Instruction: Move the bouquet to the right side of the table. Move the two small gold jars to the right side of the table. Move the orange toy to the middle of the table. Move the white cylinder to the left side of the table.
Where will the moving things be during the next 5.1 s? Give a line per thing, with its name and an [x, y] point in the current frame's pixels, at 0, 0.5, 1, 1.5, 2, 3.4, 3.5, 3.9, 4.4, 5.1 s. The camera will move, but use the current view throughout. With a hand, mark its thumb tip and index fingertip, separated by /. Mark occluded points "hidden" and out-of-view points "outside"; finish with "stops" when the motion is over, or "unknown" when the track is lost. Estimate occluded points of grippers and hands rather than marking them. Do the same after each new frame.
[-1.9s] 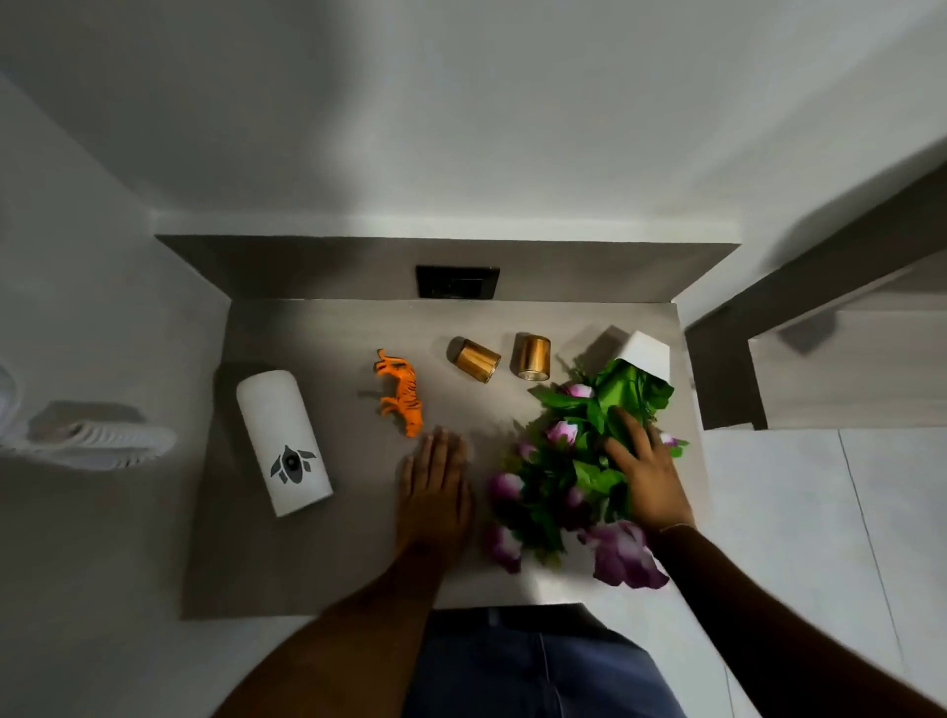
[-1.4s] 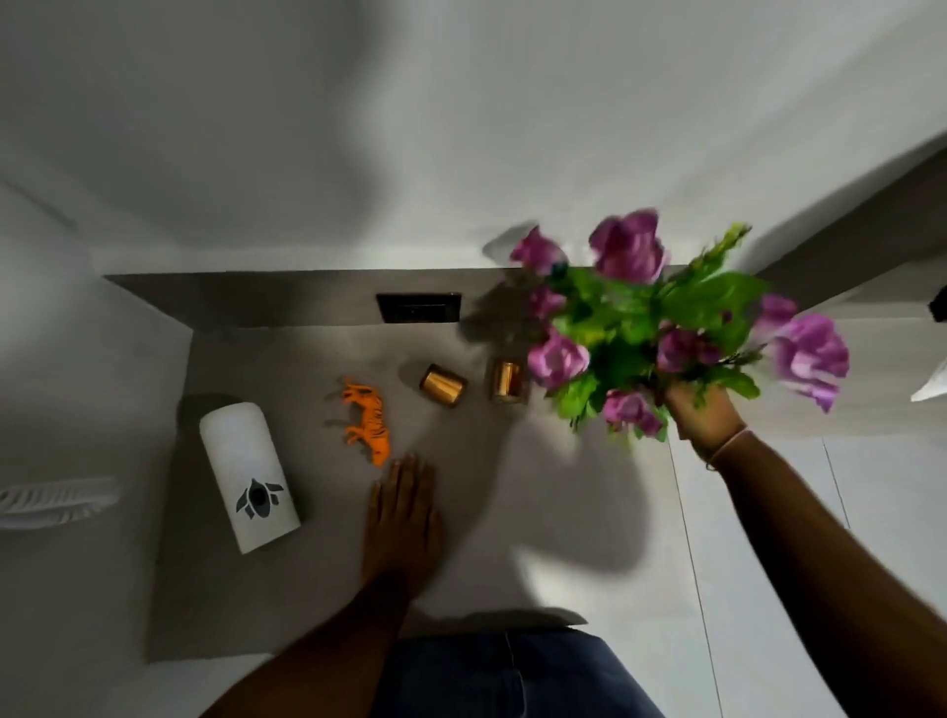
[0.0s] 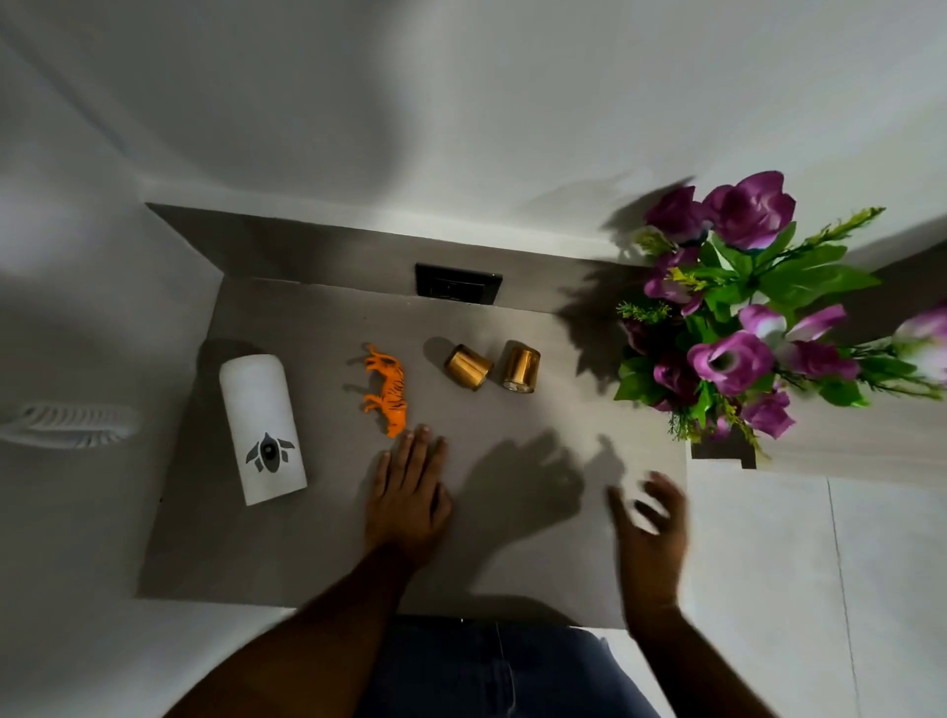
small gold candle jar: [519, 367] [526, 362] [530, 340] stops
small gold candle jar: [468, 366] [468, 366] [468, 366] [469, 348] [477, 337] stops
orange toy tiger: [388, 391] [388, 391] [388, 391] [388, 391] [383, 388] [403, 339] stops
white cylinder with black emblem: [263, 428] [263, 428] [263, 428] [263, 428] [263, 428] [261, 401] [262, 381] [223, 339] [180, 363] [183, 359]
left hand: [441, 487]/[437, 441] [439, 481]/[439, 434] [441, 479]/[438, 432] [440, 479]/[436, 432] [419, 487]/[407, 445] [375, 504]/[358, 473] [369, 493]/[354, 454] [368, 494]/[351, 451] [369, 494]/[352, 451] [309, 481]/[283, 440]
right hand: [605, 490]/[647, 470] [510, 366]/[541, 362] [509, 365]/[547, 322] [471, 369]/[470, 336] [372, 398]/[407, 387] [226, 442]/[288, 353] [244, 418]/[283, 328] [240, 348]/[183, 292] [186, 381]/[101, 340] [269, 402]/[285, 337]

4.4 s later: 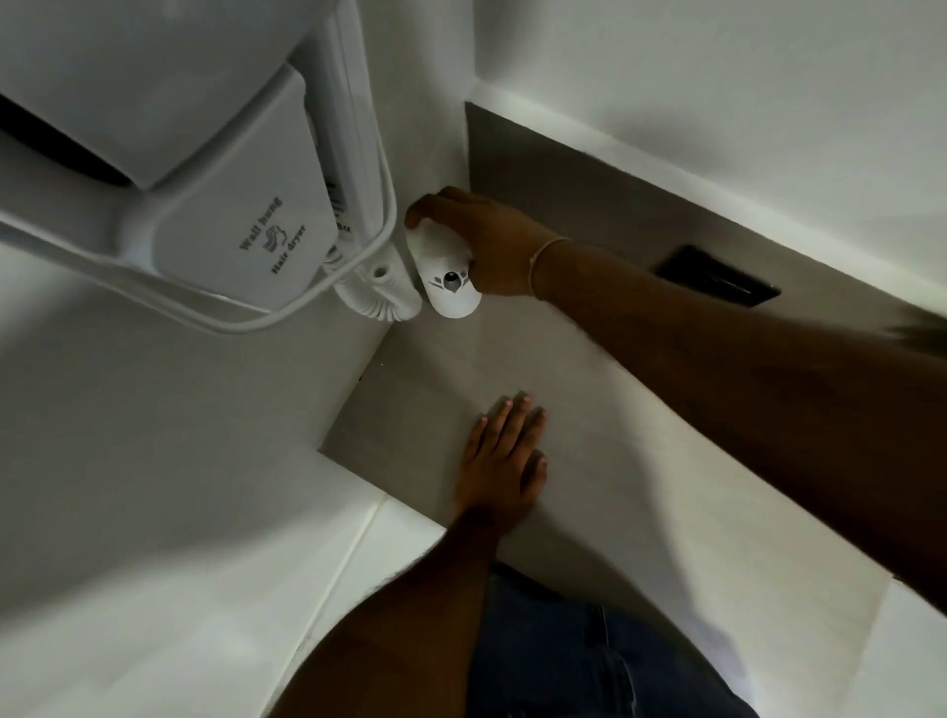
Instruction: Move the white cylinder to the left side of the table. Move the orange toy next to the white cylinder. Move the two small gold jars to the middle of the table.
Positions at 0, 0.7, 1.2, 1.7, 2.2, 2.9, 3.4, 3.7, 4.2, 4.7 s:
small gold candle jar: [708, 344] [708, 344] [708, 344] [708, 344] [708, 344] [708, 344] [708, 344] [708, 344] [708, 344] [632, 302]
orange toy tiger: [627, 318] [627, 318] [627, 318] [627, 318] [627, 318] [615, 301] [537, 265] stops
white cylinder with black emblem: [445, 268] [448, 265] [448, 264] [477, 185] [469, 191] stops
left hand: [540, 454]/[537, 408] [492, 419]/[483, 372] [485, 412]/[472, 374] [482, 401]/[475, 355] [481, 405]/[480, 364] [537, 433]/[542, 373] [538, 430]/[538, 373] [537, 432]/[537, 378] [555, 457]/[568, 392] [571, 451]/[586, 393]
right hand: [459, 288]/[407, 223] [506, 335]/[537, 276] [424, 304]/[477, 265] [456, 221]/[502, 193] [502, 285]/[518, 257] [624, 282]/[616, 309] [532, 256]/[537, 259] [542, 257]/[554, 267] [674, 368]/[712, 375] [614, 307]/[635, 293]

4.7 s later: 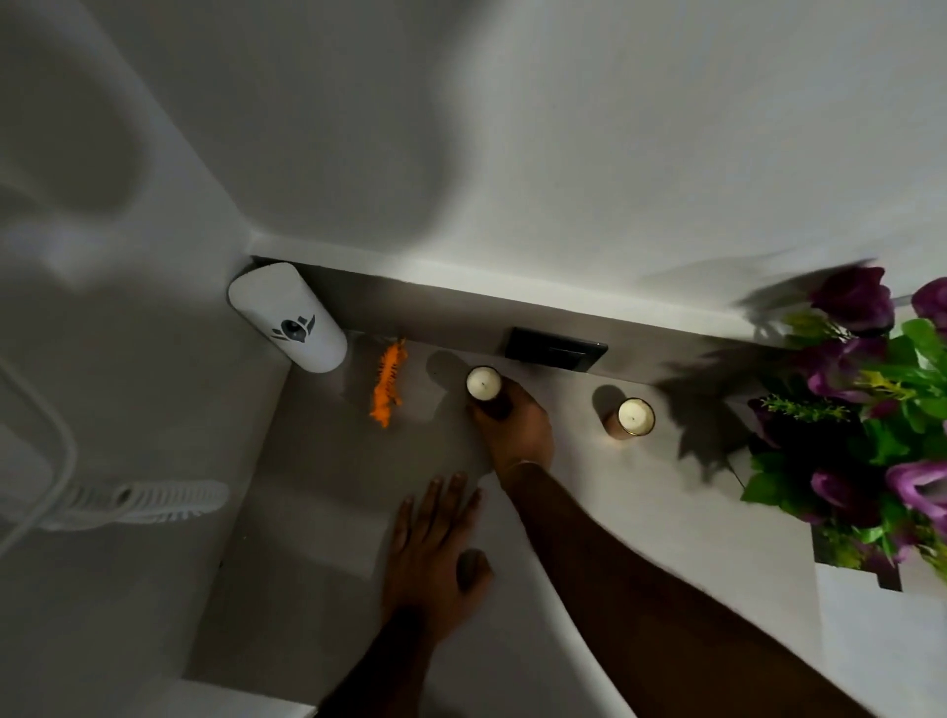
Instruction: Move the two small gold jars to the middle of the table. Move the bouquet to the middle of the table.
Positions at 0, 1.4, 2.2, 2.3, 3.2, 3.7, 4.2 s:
purple flower bouquet in white pot: [858, 422] [858, 422] [880, 418] [870, 418] [855, 407] [856, 392] [873, 395]
small gold candle jar: [630, 419] [608, 392] stops
small gold candle jar: [487, 389] [490, 368] stops
left hand: [478, 563]/[475, 493] [475, 563]/[478, 493] [594, 566]/[582, 499] stops
right hand: [470, 400]/[491, 378] [585, 399]/[617, 385] [734, 486]/[751, 504] [738, 494]/[755, 510] [760, 470]/[772, 485] [738, 458]/[774, 475] [746, 455]/[770, 460]

